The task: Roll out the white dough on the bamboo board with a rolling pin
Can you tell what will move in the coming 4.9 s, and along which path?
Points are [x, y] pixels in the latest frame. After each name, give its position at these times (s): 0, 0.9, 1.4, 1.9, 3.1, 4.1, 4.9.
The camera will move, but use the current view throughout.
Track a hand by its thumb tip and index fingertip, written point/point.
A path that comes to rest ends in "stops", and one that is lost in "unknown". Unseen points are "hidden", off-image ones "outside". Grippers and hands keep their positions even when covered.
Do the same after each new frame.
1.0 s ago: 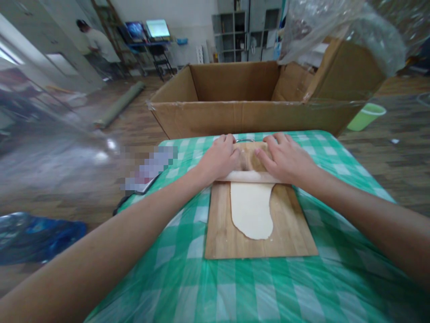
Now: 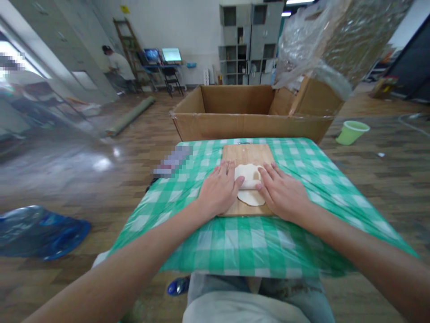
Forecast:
wooden rolling pin: [250, 185] [247, 173] [246, 167] [248, 164] [248, 176] [246, 162] [248, 161]
left hand: [241, 179]/[235, 165] [242, 157]/[235, 148] [237, 151]/[239, 145] [239, 144]/[241, 140] [242, 165]/[238, 155] [243, 146]/[241, 146] [242, 143]/[237, 144]
right hand: [257, 185]/[259, 169] [250, 165]/[257, 157] [254, 153]/[260, 149] [256, 155]/[256, 153] [250, 176]/[256, 160] [249, 151]/[249, 145] [253, 150]/[251, 144]

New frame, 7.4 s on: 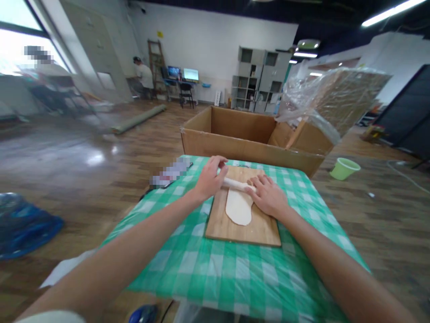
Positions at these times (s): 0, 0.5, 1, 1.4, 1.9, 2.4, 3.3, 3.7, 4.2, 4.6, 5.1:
wooden rolling pin: [242, 187] [259, 173] [263, 174] [264, 175] [263, 174] [250, 188] [265, 168] [237, 191] [238, 180] [243, 170] [238, 172]
flat white dough: [239, 205] [239, 205] [242, 208] [239, 195] [240, 211] stops
left hand: [227, 167]/[229, 164] [234, 187]/[229, 181] [242, 202]/[226, 200] [233, 186]/[223, 177] [237, 198]/[231, 206] [220, 173]/[221, 177] [226, 188]/[225, 191] [224, 187]/[226, 190] [224, 186]/[225, 190] [224, 187]/[225, 191] [229, 212]/[231, 190]
right hand: [249, 190]/[250, 182] [264, 184]/[266, 184] [265, 184]/[268, 185] [266, 184]/[268, 186] [265, 185]/[269, 186] [258, 189]/[265, 200] [244, 161]/[265, 182] [216, 191]/[235, 206] [221, 182]/[239, 193] [229, 172]/[243, 183] [223, 176]/[236, 185]

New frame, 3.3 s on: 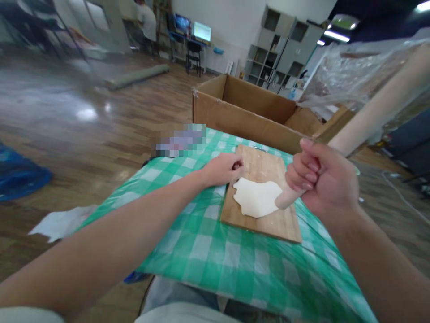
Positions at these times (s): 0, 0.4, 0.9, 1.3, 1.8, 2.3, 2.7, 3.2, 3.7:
wooden rolling pin: [333, 151] [280, 175] [278, 161] [281, 150] [274, 151] [285, 146] [281, 154] [285, 147] [271, 152]
left hand: [243, 169]/[240, 172] [240, 167]/[241, 171] [240, 167]/[240, 171] [240, 168]/[240, 172] [245, 196]/[247, 172] [244, 196]/[246, 170] [244, 196]/[246, 169] [247, 197]/[247, 168] [242, 200]/[247, 169]
right hand: [301, 137]/[320, 170] [248, 170]/[269, 192] [254, 160]/[273, 177] [261, 150]/[276, 166] [252, 154]/[266, 168] [274, 137]/[286, 150] [262, 157]/[278, 170] [269, 141]/[281, 156] [250, 151]/[266, 166]

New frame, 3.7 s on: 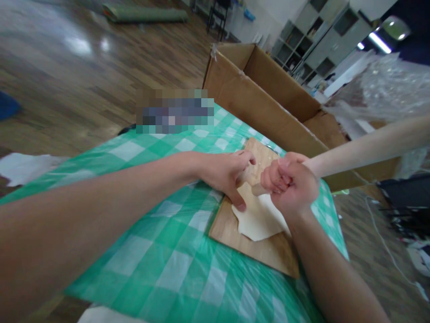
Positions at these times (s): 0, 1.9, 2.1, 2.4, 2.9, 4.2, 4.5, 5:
wooden rolling pin: [306, 170] [291, 153] [282, 151] [303, 151] [280, 155] [332, 180] [349, 193] [330, 163]
right hand: [276, 160]/[290, 185] [260, 147]/[277, 171] [249, 152]/[266, 171] [273, 147]/[286, 171] [246, 154]/[261, 176] [321, 132]/[332, 191] [334, 143]/[344, 203] [315, 116]/[325, 173]

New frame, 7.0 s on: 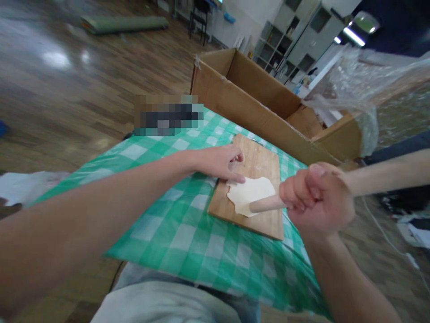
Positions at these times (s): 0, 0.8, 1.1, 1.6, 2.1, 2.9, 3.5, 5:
wooden rolling pin: [326, 188] [311, 165] [355, 166] [352, 171] [329, 175] [267, 196] [247, 186] [247, 186]
flat white dough: [251, 196] [251, 196] [254, 195] [254, 195] [264, 180] [259, 181] [256, 186] [259, 191]
left hand: [240, 179]/[242, 162] [244, 183]/[242, 162] [252, 204]/[245, 177] [253, 202]/[243, 190] [262, 182]/[245, 169] [260, 174]/[252, 175] [261, 176]/[252, 169] [264, 168]/[250, 178]
right hand: [319, 168]/[330, 204] [305, 144]/[315, 173] [357, 146]/[359, 169] [346, 149]/[351, 170] [329, 151]/[338, 164] [266, 166]/[265, 170] [259, 172]/[258, 183] [263, 168]/[251, 172]

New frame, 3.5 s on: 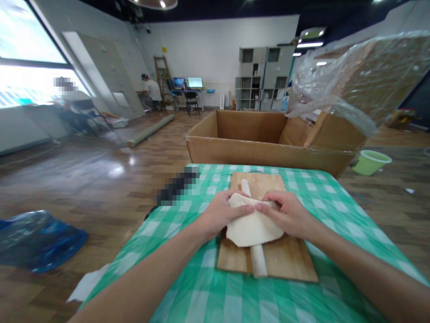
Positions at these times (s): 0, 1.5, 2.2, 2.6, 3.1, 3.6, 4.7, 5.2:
flat white dough: [253, 223] [259, 227] [260, 238] [263, 246] [266, 251] [265, 252] [264, 246] [266, 248]
left hand: [256, 210]/[251, 203] [257, 201]/[253, 212] [256, 203]/[255, 215] [259, 206]/[255, 219] [257, 208]/[252, 220] [258, 209]/[254, 220] [257, 208]/[252, 218] [259, 210]/[255, 220]
right hand: [255, 206]/[263, 215] [258, 200]/[254, 206] [260, 200]/[259, 213] [258, 202]/[258, 211] [258, 206]/[261, 215] stops

